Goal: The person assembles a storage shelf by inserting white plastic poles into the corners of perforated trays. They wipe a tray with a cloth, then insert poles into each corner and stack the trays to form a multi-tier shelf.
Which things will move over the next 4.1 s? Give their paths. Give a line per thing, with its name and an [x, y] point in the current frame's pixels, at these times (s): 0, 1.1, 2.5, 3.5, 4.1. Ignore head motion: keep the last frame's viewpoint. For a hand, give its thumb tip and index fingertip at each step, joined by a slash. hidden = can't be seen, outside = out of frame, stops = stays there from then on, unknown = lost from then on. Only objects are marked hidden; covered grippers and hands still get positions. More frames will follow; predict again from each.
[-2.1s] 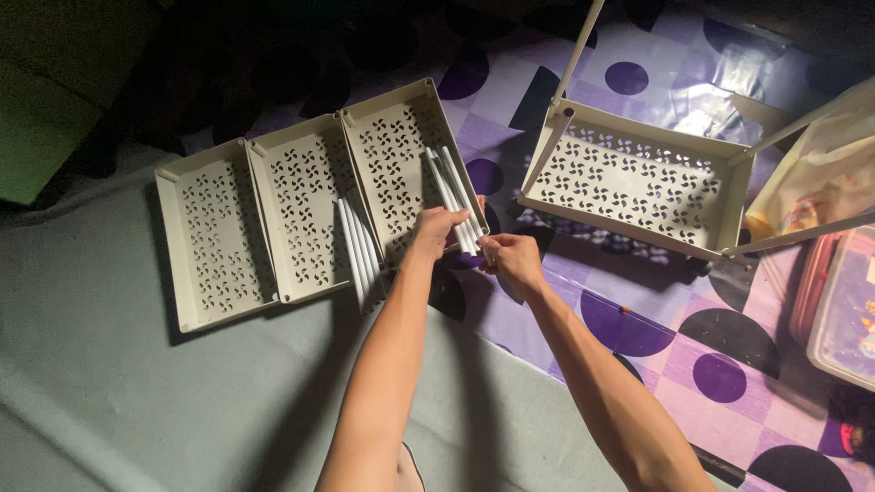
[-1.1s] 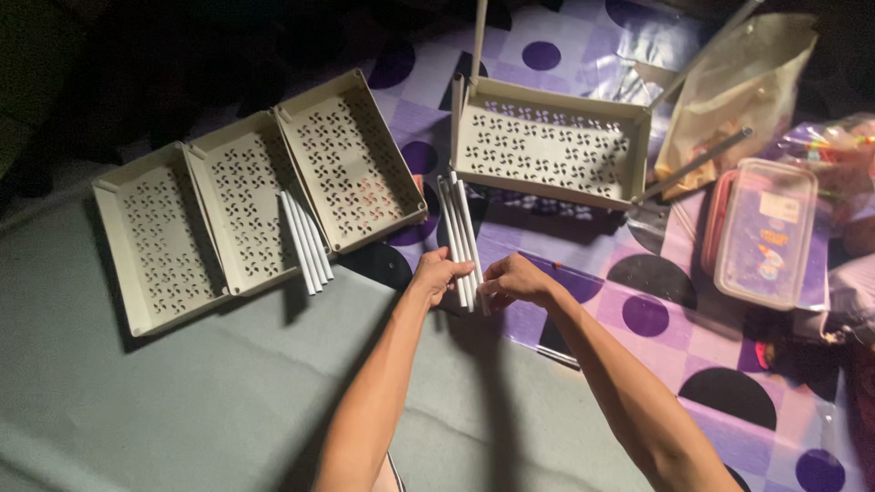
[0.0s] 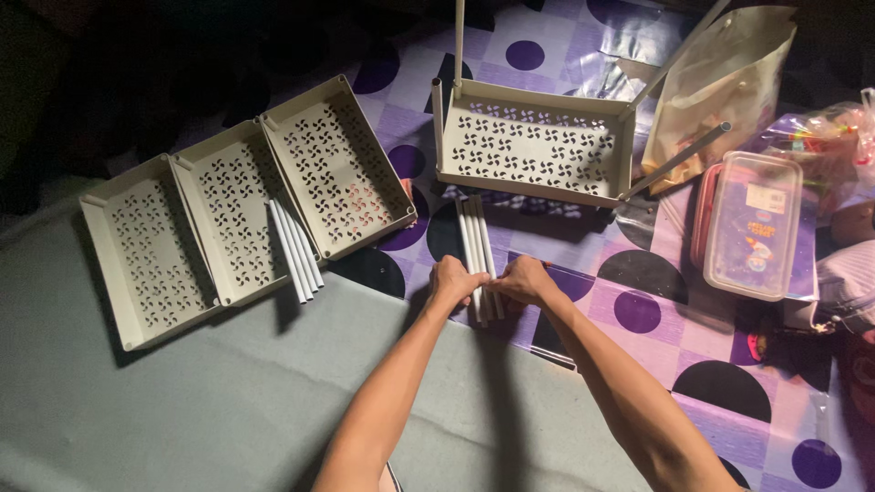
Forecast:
beige perforated tray: [338, 167] [340, 180] [357, 182] [355, 147] [438, 97]
left hand: [488, 277]/[469, 286] [379, 235]/[390, 246] [319, 244]/[343, 234] [348, 227]/[356, 218] [447, 181]/[453, 174]
right hand: [489, 284]/[505, 288] [417, 226]/[425, 227] [436, 197]/[433, 199] [468, 156]/[469, 146] [572, 116]/[585, 99]

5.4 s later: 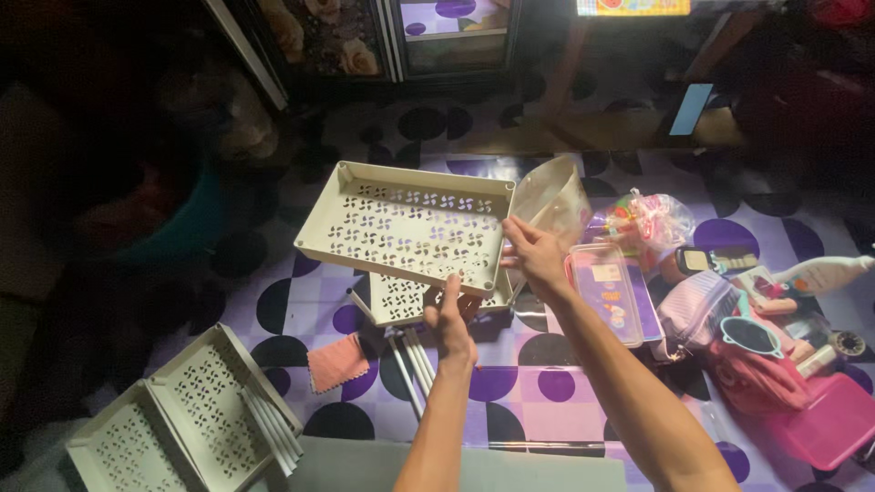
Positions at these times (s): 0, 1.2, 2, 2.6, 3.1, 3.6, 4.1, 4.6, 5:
beige perforated tray: [409, 227] [410, 197] [406, 202] stops
left hand: [453, 280]/[450, 279] [485, 236]/[477, 227] [484, 238]/[469, 232] [482, 238]/[468, 231] [484, 235]/[472, 227] [483, 237]/[472, 230] [486, 238]/[479, 232] [485, 239]/[477, 233] [485, 241]/[484, 237]
right hand: [509, 224]/[503, 215] [528, 231]/[515, 217] [516, 251]/[508, 240] [515, 253]/[507, 243] [516, 250]/[507, 242] [520, 245]/[506, 243] [523, 226]/[505, 245] stops

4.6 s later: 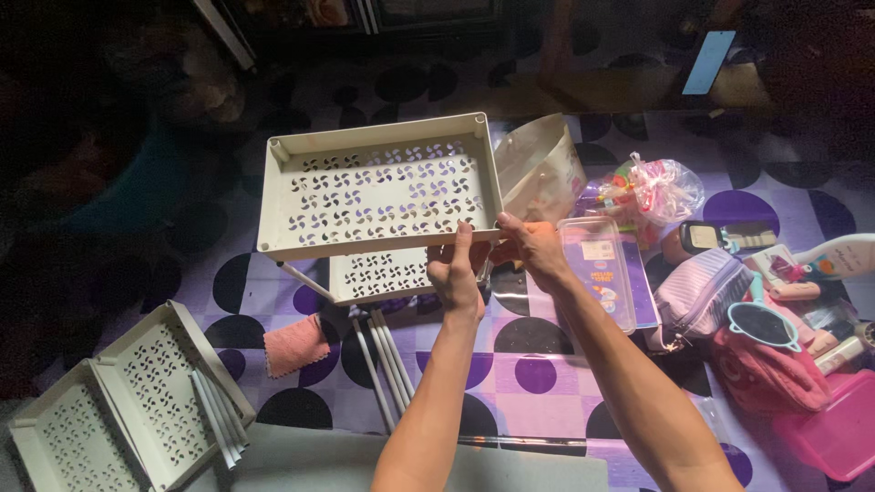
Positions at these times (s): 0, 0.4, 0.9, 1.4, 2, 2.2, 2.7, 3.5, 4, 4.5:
beige perforated tray: [379, 189] [380, 186] [395, 198] [385, 183] [396, 173] [400, 174] [399, 163] [398, 155] [396, 158] [390, 163]
perforated tray with four upright poles: [401, 273] [401, 273] [397, 277] [387, 267] [380, 257] [380, 256] [376, 248] [375, 247] [391, 253] [396, 267]
left hand: [464, 229]/[457, 222] [465, 230]/[465, 226] [443, 255]/[451, 247] [427, 252]/[429, 241] [433, 259]/[431, 247] [419, 263]/[420, 249] [399, 258]/[395, 234] [414, 256]/[415, 248] [400, 257]/[394, 245] [423, 245]/[413, 233]
right hand: [507, 217]/[495, 237] [507, 220]/[497, 236] [500, 225]/[489, 242] [485, 231]/[475, 248] [468, 238]/[460, 249] [476, 229]/[464, 236] [468, 235]/[457, 228] [453, 240]/[443, 231] [477, 224]/[464, 230] [495, 222]/[478, 229]

